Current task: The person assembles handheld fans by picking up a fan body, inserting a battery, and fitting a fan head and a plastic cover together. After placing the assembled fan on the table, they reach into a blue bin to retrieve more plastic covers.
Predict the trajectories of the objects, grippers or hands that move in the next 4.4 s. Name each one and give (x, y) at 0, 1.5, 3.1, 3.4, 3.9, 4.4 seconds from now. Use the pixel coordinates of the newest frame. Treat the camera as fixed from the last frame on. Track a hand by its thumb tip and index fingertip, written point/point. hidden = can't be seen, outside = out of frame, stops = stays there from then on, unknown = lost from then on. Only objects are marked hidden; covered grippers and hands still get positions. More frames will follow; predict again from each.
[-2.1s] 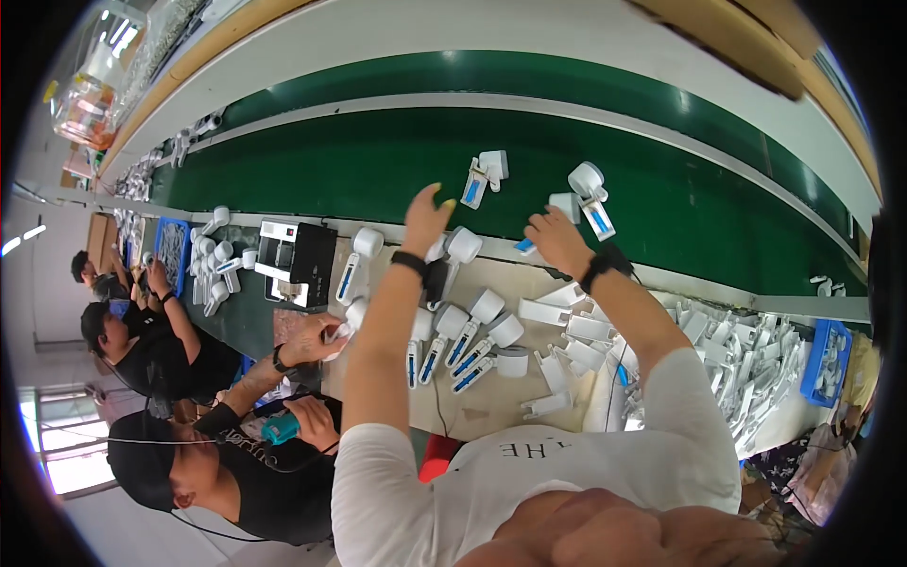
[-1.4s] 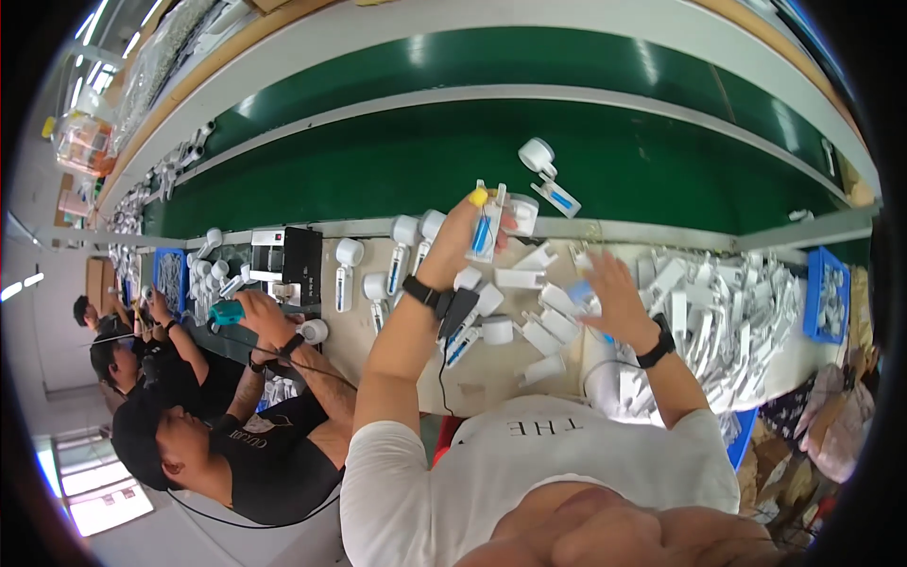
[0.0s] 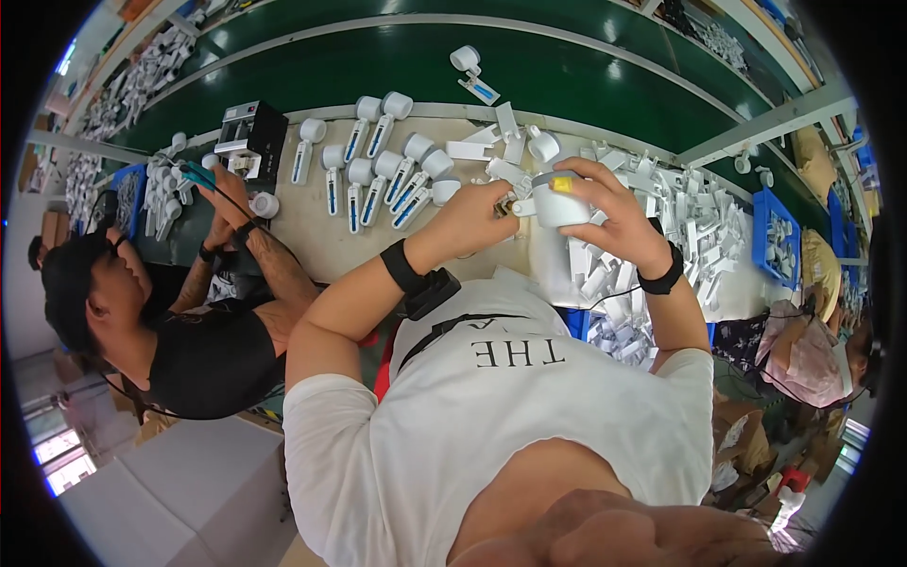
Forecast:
white handheld fan with blue battery: (536, 204) (454, 197) (465, 154) (436, 158) (310, 202) (304, 206)
white handheld fan with blue battery: (472, 74) (472, 74) (472, 74) (472, 74) (401, 74) (391, 69)
white plastic handle cover: hidden (533, 249) (504, 176) (458, 187) (368, 206) (302, 224)
left hand: (512, 225)/(514, 207) (448, 199)/(457, 191) (472, 158)/(475, 142) (433, 161)/(432, 152) (303, 209)/(288, 205) (423, 135)/(429, 130)
right hand: (567, 231)/(560, 183) (535, 237)/(539, 228) (516, 194)/(513, 195) (475, 202)/(474, 197) (417, 104)/(424, 92) (408, 93)/(422, 81)

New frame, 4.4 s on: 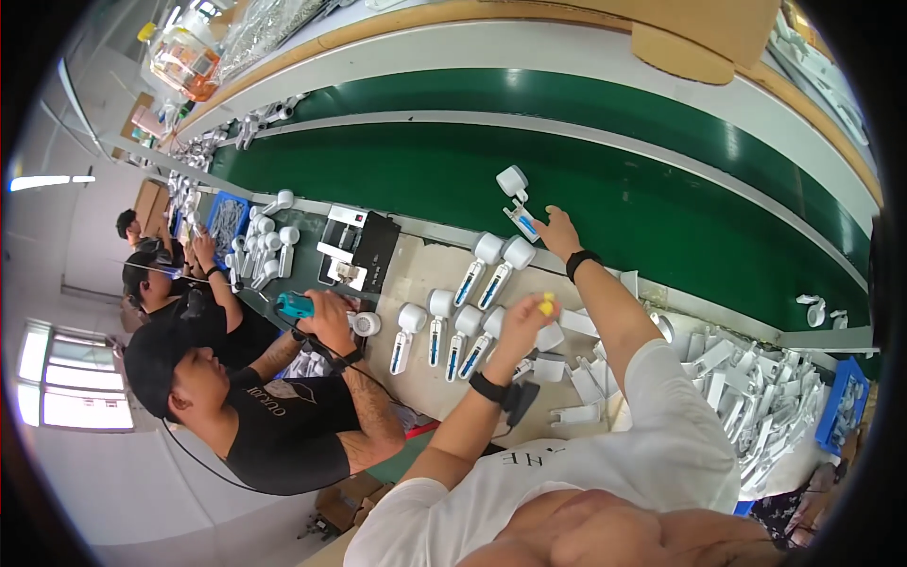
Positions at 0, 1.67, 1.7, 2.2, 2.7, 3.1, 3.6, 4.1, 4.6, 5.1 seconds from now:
white handheld fan with blue battery: (517, 200) (597, 533) (595, 533) (585, 539) (590, 535) (597, 533) (592, 549) (609, 519) (560, 497) (565, 490)
white plastic handle cover: (574, 415) (574, 415) (574, 415) (574, 415) (574, 415) (574, 415) hidden hidden hidden (584, 447)
left hand: (540, 307)/(548, 297) (597, 439)/(602, 429) (596, 440)/(601, 428) (592, 454)/(593, 436) (595, 447)/(598, 437) (597, 441)/(602, 433) (598, 458)/(597, 438) (597, 442)/(598, 438) (553, 410)/(567, 401) (552, 397)/(564, 382)
right hand: (532, 224)/(548, 209) (642, 423)/(663, 416) (642, 424)/(661, 417) (643, 437)/(656, 431) (650, 457)/(668, 400) (650, 460)/(674, 401) (635, 478)/(641, 438) (620, 441)/(621, 396) (578, 424)/(572, 410) (585, 441)/(608, 407)

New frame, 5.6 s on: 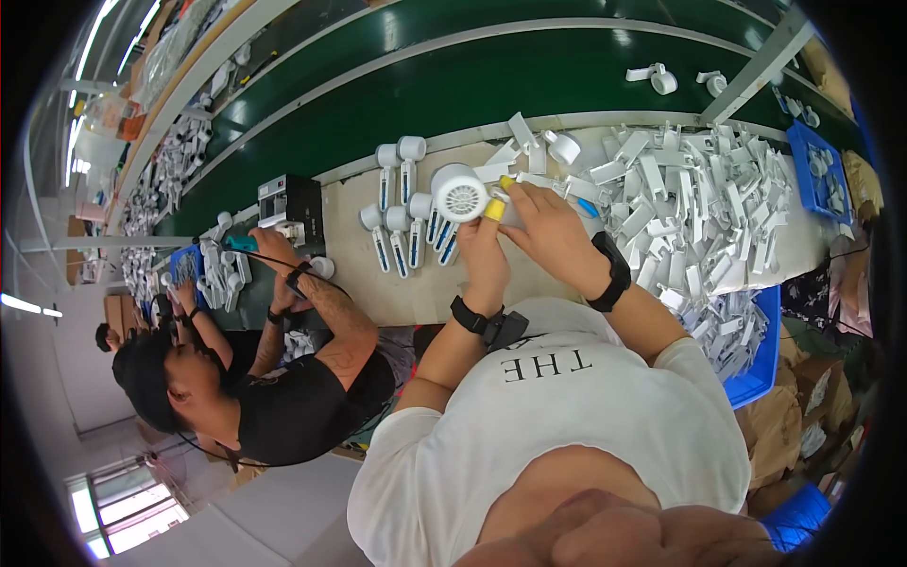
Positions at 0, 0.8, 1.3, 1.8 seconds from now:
white handheld fan with blue battery: (486, 203) (373, 193) (353, 253) (356, 234)
white handheld fan with blue battery: (655, 78) (655, 78) (628, 68) (511, 130)
white plastic handle cover: (512, 213) hidden hidden (362, 248)
left hand: (489, 206)/(491, 191) (394, 215)/(388, 215) (348, 272)/(337, 265) (478, 159)/(519, 162)
right hand: (512, 228)/(516, 183) (541, 201)/(539, 193) (631, 97)/(648, 82) (572, 135)/(540, 103)

